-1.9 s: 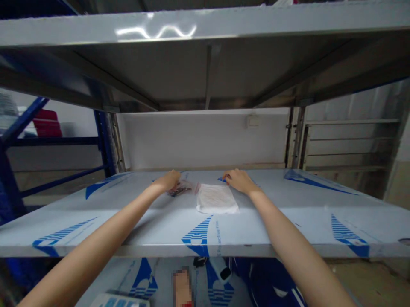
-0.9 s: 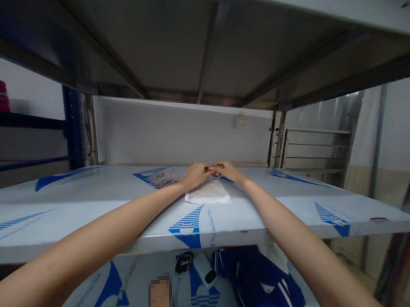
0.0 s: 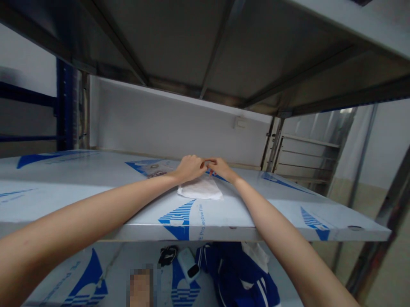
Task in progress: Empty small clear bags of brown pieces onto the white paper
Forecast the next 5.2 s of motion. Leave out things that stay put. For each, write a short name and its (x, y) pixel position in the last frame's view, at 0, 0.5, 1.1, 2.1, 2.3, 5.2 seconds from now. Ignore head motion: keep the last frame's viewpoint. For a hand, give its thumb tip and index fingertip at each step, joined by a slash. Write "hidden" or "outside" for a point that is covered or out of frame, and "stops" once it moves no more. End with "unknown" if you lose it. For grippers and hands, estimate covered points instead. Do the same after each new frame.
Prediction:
small clear zip bag: (208, 172) (203, 163) (196, 165) (198, 163) (202, 161) (232, 173)
left hand: (205, 164)/(202, 165) (193, 154)/(199, 161) (189, 160)/(185, 162) (194, 175)/(194, 175) (195, 173)/(194, 174) (167, 174)/(159, 171)
right hand: (208, 165)/(199, 162) (210, 153)/(205, 148) (210, 156)/(203, 155) (204, 172)/(203, 173) (205, 172)/(204, 173) (231, 168)/(233, 179)

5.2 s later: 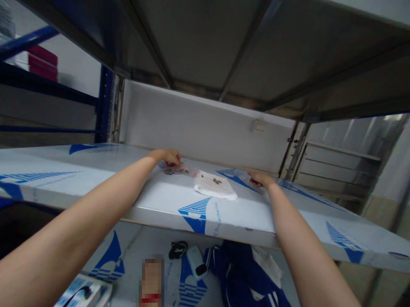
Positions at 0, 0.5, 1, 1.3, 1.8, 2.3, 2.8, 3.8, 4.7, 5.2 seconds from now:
small clear zip bag: hidden (176, 165) (206, 165) (217, 168) (218, 168) (217, 170) (217, 172) (219, 171) (220, 156) (213, 161)
left hand: (184, 171)/(177, 167) (170, 172)/(169, 170) (210, 154)/(208, 157) (223, 158)/(218, 161) (220, 163)/(219, 165) (222, 167)/(217, 168) (222, 166)/(220, 170) (219, 165)/(213, 169) (215, 156)/(216, 160) (208, 162)/(207, 159)
right hand: (246, 172)/(248, 183) (246, 175)/(248, 184) (224, 164)/(224, 155) (220, 162)/(216, 165) (220, 159)/(219, 164) (217, 162)/(217, 169) (221, 165)/(222, 172) (220, 166)/(219, 172) (227, 154)/(220, 149) (223, 165)/(221, 165)

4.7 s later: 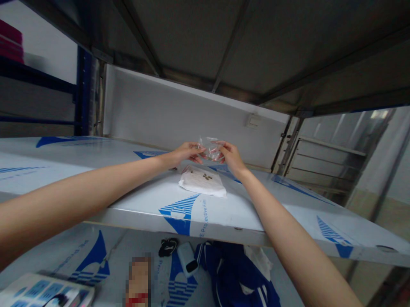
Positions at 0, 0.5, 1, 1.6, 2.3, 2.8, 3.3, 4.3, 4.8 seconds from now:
small clear zip bag: (211, 149) (203, 155) (208, 159) (211, 155) (213, 153) (212, 152) (211, 158) (208, 162) (211, 154)
left hand: (205, 150)/(206, 154) (198, 156)/(198, 154) (202, 156)/(203, 150) (199, 165)/(199, 166) (203, 163)/(199, 165) (204, 162)/(202, 164) (206, 166)/(204, 169) (209, 168)/(208, 174) (207, 156)/(202, 164)
right hand: (218, 147)/(210, 143) (214, 160)/(212, 159) (212, 171)/(212, 171) (212, 167)/(212, 168) (212, 164)/(214, 167) (212, 165)/(212, 167) (210, 168)/(210, 172) (209, 167)/(209, 173) (215, 158)/(218, 166)

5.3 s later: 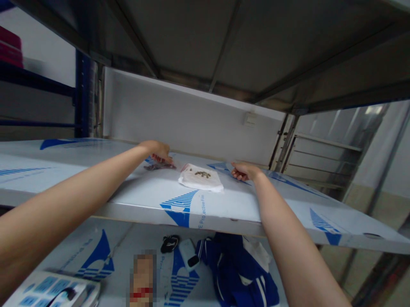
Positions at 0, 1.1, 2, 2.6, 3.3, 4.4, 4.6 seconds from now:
small clear zip bag: (166, 163) (212, 160) (210, 160) (207, 160) (212, 158) (204, 155) (206, 154)
left hand: (174, 165)/(161, 164) (204, 155)/(204, 157) (208, 155)/(203, 162) (201, 151)/(198, 156) (205, 150)/(202, 161) (204, 154)/(199, 144) (203, 158)/(200, 146)
right hand: (231, 163)/(232, 172) (214, 151)/(212, 153) (210, 154)/(208, 159) (214, 157)/(213, 162) (214, 156)/(206, 153) (210, 165)/(208, 168) (210, 165)/(210, 168)

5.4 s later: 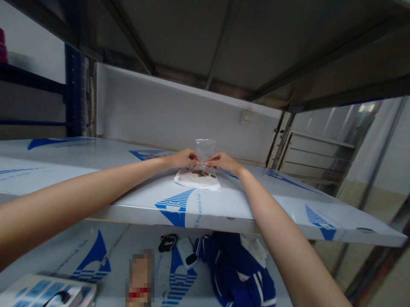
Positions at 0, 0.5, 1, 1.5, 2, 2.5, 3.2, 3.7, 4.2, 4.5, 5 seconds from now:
small clear zip bag: (205, 152) (206, 152) (205, 150) (211, 152) (229, 169) hidden hidden hidden hidden hidden hidden
small clear zip bag: hidden hidden hidden (166, 165) (174, 167) (178, 160) (199, 163) (200, 163) (203, 162) (206, 159) (206, 150)
left hand: (200, 164)/(199, 167) (205, 164)/(203, 168) (204, 162)/(202, 166) (189, 143)/(188, 151) (184, 168)/(177, 167) (188, 149)/(184, 152) (206, 157)/(202, 158) (206, 155)/(202, 159) (199, 151)/(197, 155) (203, 153)/(199, 156) (207, 153)/(206, 164)
right hand: (206, 165)/(205, 168) (206, 164)/(207, 168) (203, 161)/(206, 166) (217, 159)/(218, 165) (222, 162)/(227, 174) (214, 158)/(215, 166) (201, 153)/(201, 160) (203, 156)/(200, 160) (210, 157)/(210, 162) (204, 157)/(201, 158) (213, 148)/(207, 146)

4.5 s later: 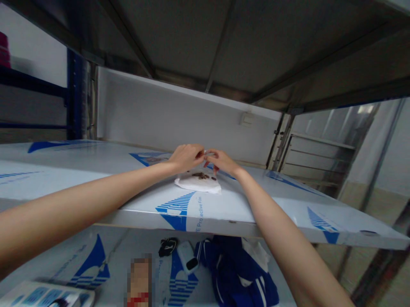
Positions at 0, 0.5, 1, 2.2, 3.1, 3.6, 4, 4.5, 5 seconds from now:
small clear zip bag: (206, 161) (207, 152) (199, 146) (200, 146) (205, 158) (205, 155) (235, 173) (228, 172) (227, 173)
left hand: (204, 155)/(200, 158) (208, 155)/(206, 166) (198, 155)/(195, 156) (198, 153)/(195, 155) (202, 166)/(202, 167) (205, 163)/(203, 167) (185, 156)/(169, 161) (175, 168)/(165, 167) (164, 159)/(163, 160)
right hand: (205, 159)/(201, 160) (213, 150)/(207, 148) (204, 159)/(200, 159) (209, 156)/(206, 161) (208, 165)/(206, 167) (205, 160)/(207, 167) (226, 163)/(231, 175) (223, 162)/(225, 175) (223, 165)/(224, 175)

